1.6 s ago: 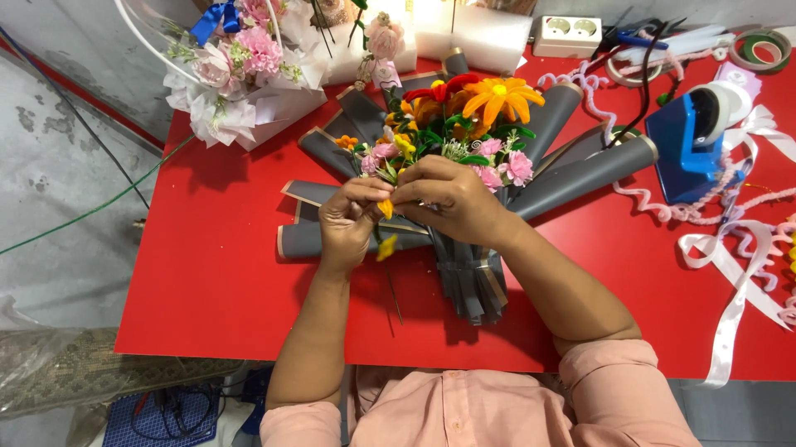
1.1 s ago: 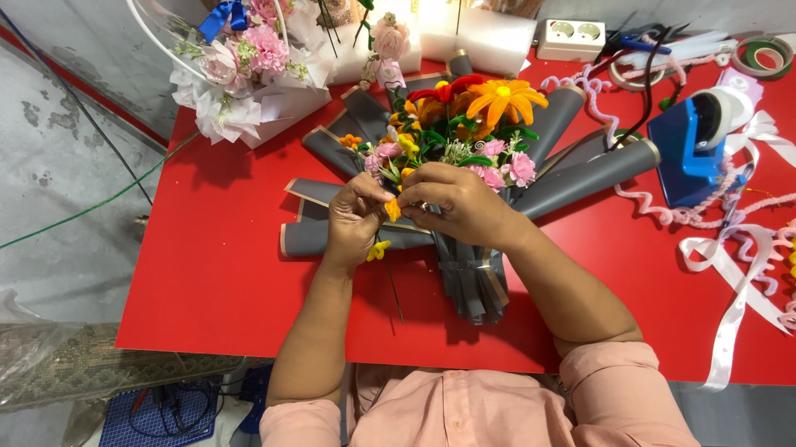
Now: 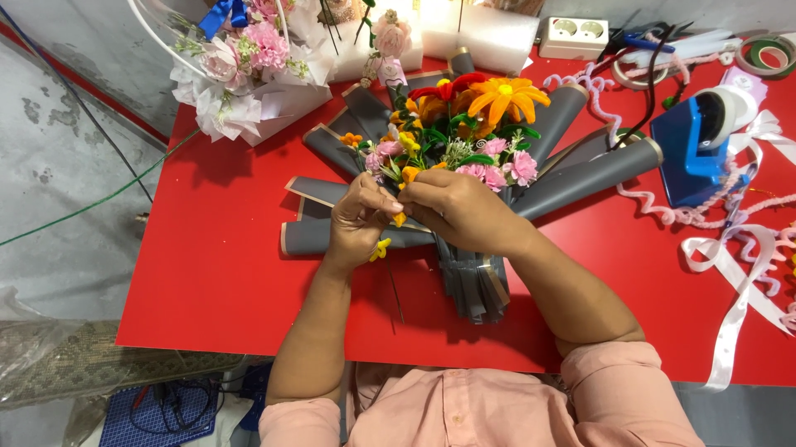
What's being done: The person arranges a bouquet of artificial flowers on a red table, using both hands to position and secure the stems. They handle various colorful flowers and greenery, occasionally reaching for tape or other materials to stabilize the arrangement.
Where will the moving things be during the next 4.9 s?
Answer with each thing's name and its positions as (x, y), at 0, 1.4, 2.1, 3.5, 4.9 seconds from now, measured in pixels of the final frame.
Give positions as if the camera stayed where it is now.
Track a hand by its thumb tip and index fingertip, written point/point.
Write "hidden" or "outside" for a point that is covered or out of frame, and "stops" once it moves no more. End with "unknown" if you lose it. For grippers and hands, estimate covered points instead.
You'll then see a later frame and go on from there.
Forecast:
orange and yellow pipe-cleaner flower sprig: (398, 220) (390, 214) (408, 226) (395, 194) (383, 186)
left hand: (398, 206)/(397, 210) (379, 197)/(379, 208) (402, 216)/(407, 227) (392, 192)/(384, 190) (391, 190)/(375, 191)
right hand: (404, 206)/(404, 207) (403, 195)/(403, 197) (413, 221)/(409, 224) (405, 183)/(400, 172) (390, 186)/(388, 191)

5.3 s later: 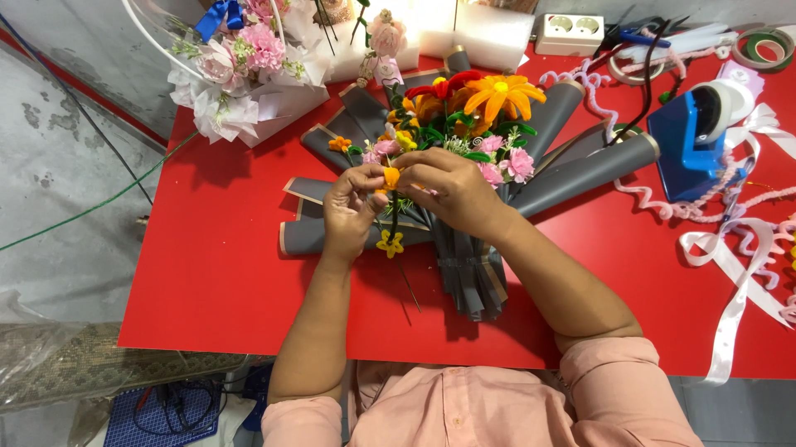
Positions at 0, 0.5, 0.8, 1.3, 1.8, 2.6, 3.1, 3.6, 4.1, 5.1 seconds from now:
orange and yellow pipe-cleaner flower sprig: (391, 180) (386, 188) (385, 185) (382, 181) (385, 189) (376, 173) (390, 184) (388, 184) (387, 181) (398, 193)
left hand: (386, 193)/(382, 181) (393, 191)/(389, 169) (392, 189)/(385, 175) (388, 183)/(379, 170) (392, 187)/(384, 184) (377, 176)/(368, 154) (393, 188)/(390, 168) (386, 182)/(385, 170) (385, 183)/(385, 167) (397, 193)/(397, 181)
right hand: (399, 181)/(400, 184) (389, 196)/(392, 189) (391, 193)/(393, 186) (393, 188)/(390, 182) (396, 187)/(394, 180) (397, 172)/(382, 154) (393, 185)/(391, 179) (395, 185)/(396, 188) (390, 187)/(389, 191) (402, 185)/(404, 192)

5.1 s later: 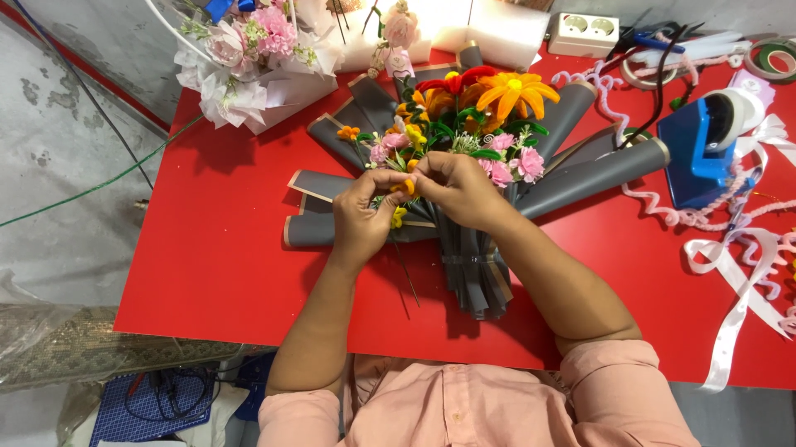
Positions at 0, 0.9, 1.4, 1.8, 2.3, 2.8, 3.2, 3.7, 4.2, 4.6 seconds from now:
orange and yellow pipe-cleaner flower sprig: (408, 187) (409, 176) (399, 179) (396, 184) (409, 184) (396, 175) (399, 184) (397, 174) (405, 177) (399, 173)
left hand: (408, 187)/(408, 175) (409, 184)/(406, 169) (398, 180)/(393, 173) (406, 183)/(402, 166) (410, 187)/(399, 183) (397, 176)/(396, 174) (385, 173)/(389, 175) (376, 166)/(390, 162) (398, 179)/(394, 181) (404, 176)/(399, 156)
right hand: (412, 180)/(413, 187) (411, 179)/(409, 180) (407, 185)/(399, 186) (407, 181)/(405, 178) (409, 175)/(408, 173) (401, 173)/(401, 170) (409, 165)/(409, 178) (401, 164)/(400, 159) (403, 179)/(406, 181) (411, 169)/(401, 151)

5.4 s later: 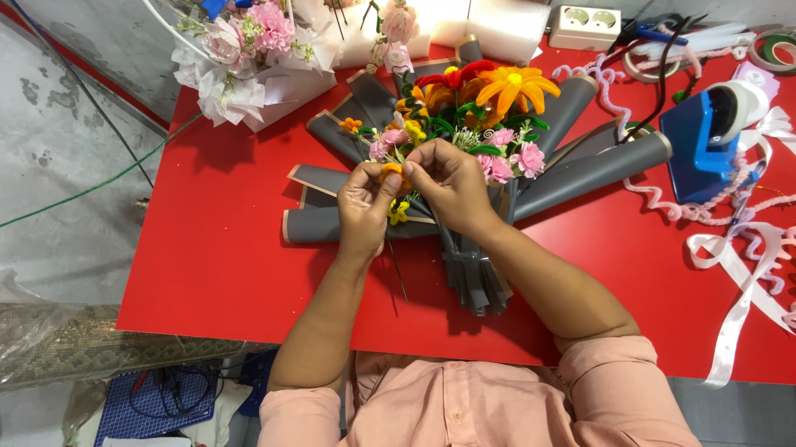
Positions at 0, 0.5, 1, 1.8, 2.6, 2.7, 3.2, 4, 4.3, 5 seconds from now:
left hand: (396, 172)/(396, 172) (395, 170)/(395, 162) (398, 174)/(401, 169) (402, 178)/(400, 173) (405, 182)/(403, 180) (405, 182)/(404, 180) (400, 181)/(399, 181) (395, 174)/(388, 157) (391, 177)/(378, 161) (388, 171)/(371, 152)
right hand: (400, 165)/(399, 165) (398, 171)/(395, 153) (404, 171)/(400, 166) (406, 175)/(413, 178) (409, 185)/(411, 184) (409, 184)/(413, 183) (402, 179)/(412, 185) (399, 175)/(397, 168) (401, 175)/(403, 179) (399, 172)/(406, 178)

